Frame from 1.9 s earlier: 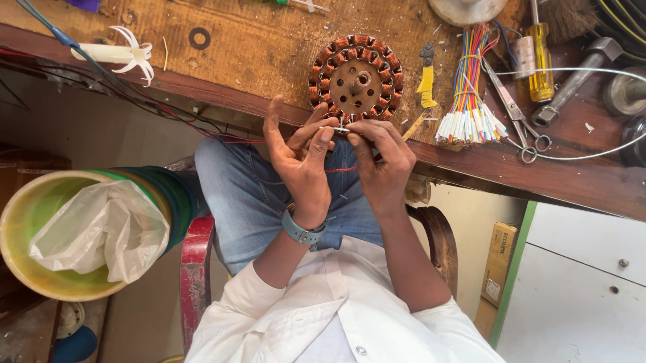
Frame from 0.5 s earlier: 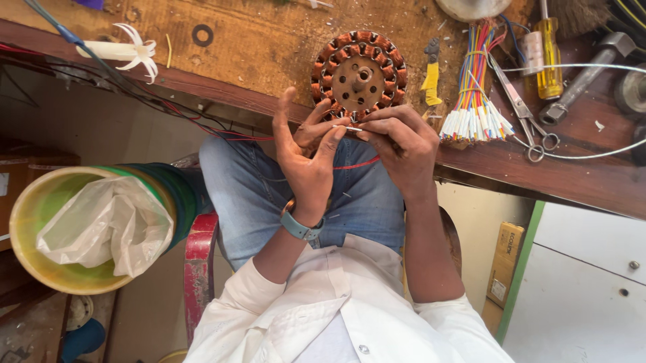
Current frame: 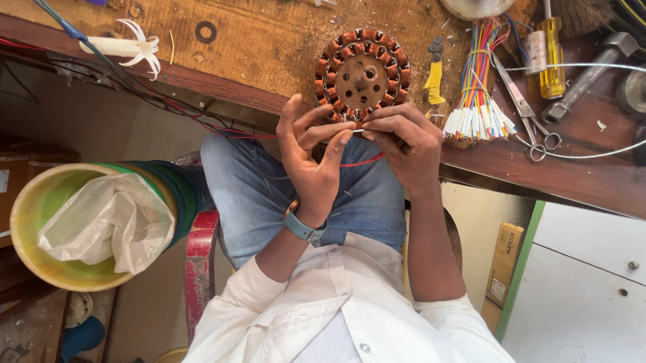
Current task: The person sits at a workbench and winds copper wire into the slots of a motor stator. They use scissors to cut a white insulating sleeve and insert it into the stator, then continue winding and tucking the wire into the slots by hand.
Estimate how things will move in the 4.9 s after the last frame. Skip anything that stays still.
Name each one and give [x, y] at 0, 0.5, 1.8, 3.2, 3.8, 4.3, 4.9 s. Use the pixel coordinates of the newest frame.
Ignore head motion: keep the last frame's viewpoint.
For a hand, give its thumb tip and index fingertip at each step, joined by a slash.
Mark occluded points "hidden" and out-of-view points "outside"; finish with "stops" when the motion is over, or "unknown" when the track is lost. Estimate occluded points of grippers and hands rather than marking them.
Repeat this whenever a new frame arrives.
copper-wound motor stator: [362, 79] [346, 104] [325, 98] [312, 109] [330, 103] [347, 95] [365, 85]
small white insulating sleeve: [358, 131] hidden [336, 136] [338, 139] [362, 134] [380, 120] [402, 105]
left hand: [346, 131]/[296, 96] [353, 164]/[341, 139] [325, 124]/[294, 70] [329, 165]/[332, 151] [358, 143]/[357, 122] [381, 122]/[374, 111] [400, 112]/[397, 98]
right hand: [364, 130]/[371, 124] [355, 146]/[358, 139] [350, 133]/[364, 121] [351, 129]/[357, 125] [369, 123]/[376, 124] [385, 99]/[391, 101] [411, 93]/[410, 96]

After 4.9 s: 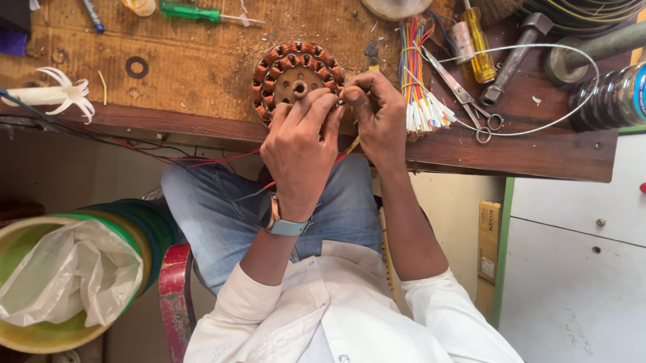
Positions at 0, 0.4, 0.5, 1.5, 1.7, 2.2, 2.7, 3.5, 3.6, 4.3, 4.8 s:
copper-wound motor stator: [299, 88] [309, 78] [309, 78] [314, 108] [310, 115] [247, 117] [255, 116] [297, 105] [300, 104] [305, 113] [315, 111]
small white insulating sleeve: [340, 102] [351, 86] [348, 89] [336, 140] [320, 143] [279, 151] hidden hidden hidden [331, 140] [344, 138]
left hand: [339, 110]/[332, 96] [350, 95]/[343, 78] [348, 97]/[339, 79] [328, 148]/[332, 121] [326, 154]/[329, 128] [261, 161]/[264, 136] [271, 161]/[276, 139] [340, 129]/[328, 111] [344, 127]/[335, 107] [323, 154]/[330, 118] [346, 147]/[345, 125]
right hand: [347, 89]/[349, 92] [360, 77]/[361, 80] [360, 76]/[361, 79] [387, 105]/[369, 106] [386, 115]/[368, 113] [288, 143]/[294, 134] [299, 131]/[312, 131] [349, 110]/[350, 114] [350, 109]/[350, 112] [339, 122]/[349, 115] [354, 118]/[361, 111]

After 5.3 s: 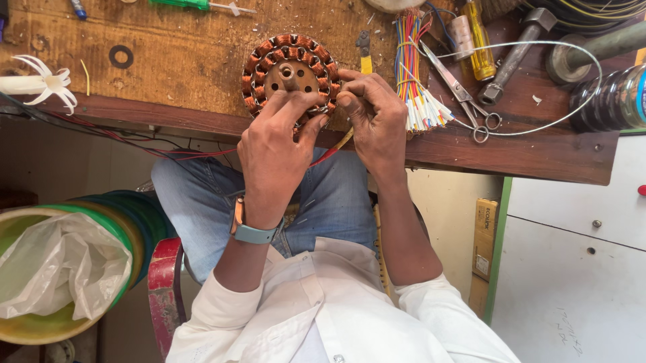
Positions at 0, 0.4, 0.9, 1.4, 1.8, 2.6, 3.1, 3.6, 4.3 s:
copper-wound motor stator: [291, 83] [289, 78] [283, 82] [259, 93] [235, 108] [211, 126] [208, 130] [202, 127] [194, 125]
left hand: [325, 117]/[317, 100] [321, 111]/[319, 98] [314, 117]/[309, 106] [284, 128]/[279, 118] [261, 145]/[257, 135] [240, 164]/[234, 154] [237, 167]/[231, 160] [230, 169]/[226, 156] [221, 165]/[215, 153]
right hand: [337, 93]/[343, 91] [334, 92]/[341, 89] [323, 100]/[334, 96] [311, 119]/[318, 111] [279, 161]/[283, 159] [260, 170]/[245, 160] [255, 168]/[246, 165] [256, 151]/[259, 150] [245, 167]/[228, 156]

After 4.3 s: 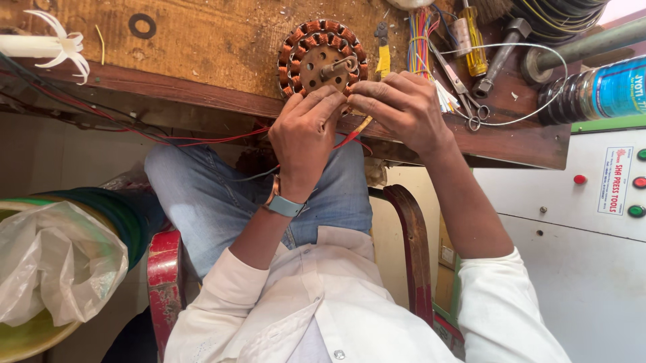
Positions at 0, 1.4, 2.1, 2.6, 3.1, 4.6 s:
copper-wound motor stator: [323, 67] [319, 64] [322, 67] [317, 67] [314, 67] [314, 78]
left hand: [339, 107]/[339, 93] [341, 97]/[338, 85] [348, 98]/[352, 85] [340, 101]/[343, 86] [339, 98]/[341, 87] [337, 114]/[336, 105]
right hand: [363, 108]/[352, 96] [376, 81]/[375, 65] [347, 96]/[347, 115] [356, 127]/[346, 98] [352, 82]/[348, 111] [362, 118]/[345, 102]

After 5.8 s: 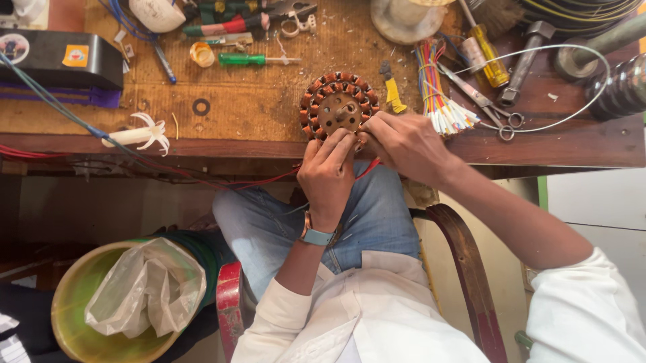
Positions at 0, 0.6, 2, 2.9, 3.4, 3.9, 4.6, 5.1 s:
copper-wound motor stator: [339, 111] [362, 103] [356, 128] stops
red, yellow and blue lead wires with white sleeves: hidden hidden hidden [499, 112] [494, 112] [496, 152] [432, 186] [423, 215]
left hand: [354, 141]/[352, 131] [374, 138]/[372, 129] [415, 198]/[416, 192] [507, 136]/[513, 114] [491, 134]/[491, 116] [485, 146]/[485, 128] [441, 189]/[451, 174] [422, 225]/[416, 219]
right hand: [365, 139]/[372, 131] [497, 58]/[484, 79] [461, 152]/[455, 157] [509, 124]/[519, 110] [511, 122]/[521, 112] [533, 184]/[547, 188] [485, 216]/[488, 215] [446, 219]/[436, 204]

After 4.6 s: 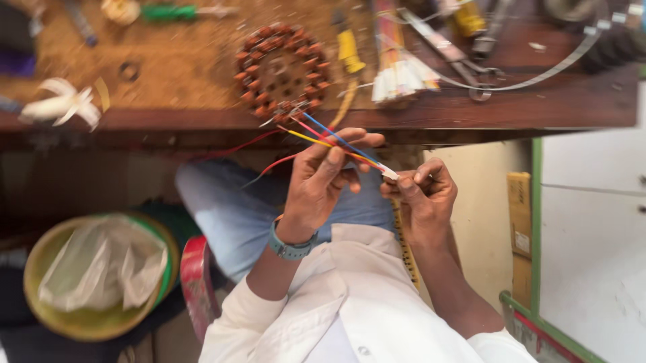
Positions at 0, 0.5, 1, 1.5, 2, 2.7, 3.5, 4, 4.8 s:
red, yellow and blue lead wires with white sleeves: [341, 146] [331, 181] [320, 187] [298, 182] [312, 174] [280, 202] [264, 217] [269, 222] [238, 219]
left hand: [337, 149]/[359, 131] [333, 193]/[327, 186] [326, 199]/[316, 192] [289, 177]/[301, 181] [305, 181]/[314, 179] [236, 196]/[247, 190] [258, 224]/[256, 207] [262, 226]/[258, 220] [230, 199]/[230, 193]
right hand: [405, 180]/[415, 179] [349, 185]/[347, 168] [322, 182]/[334, 155] [330, 168]/[321, 163] [322, 168]/[328, 158] [341, 169]/[353, 164] [281, 214]/[283, 209] [276, 222]/[281, 212] [310, 98]/[303, 67]

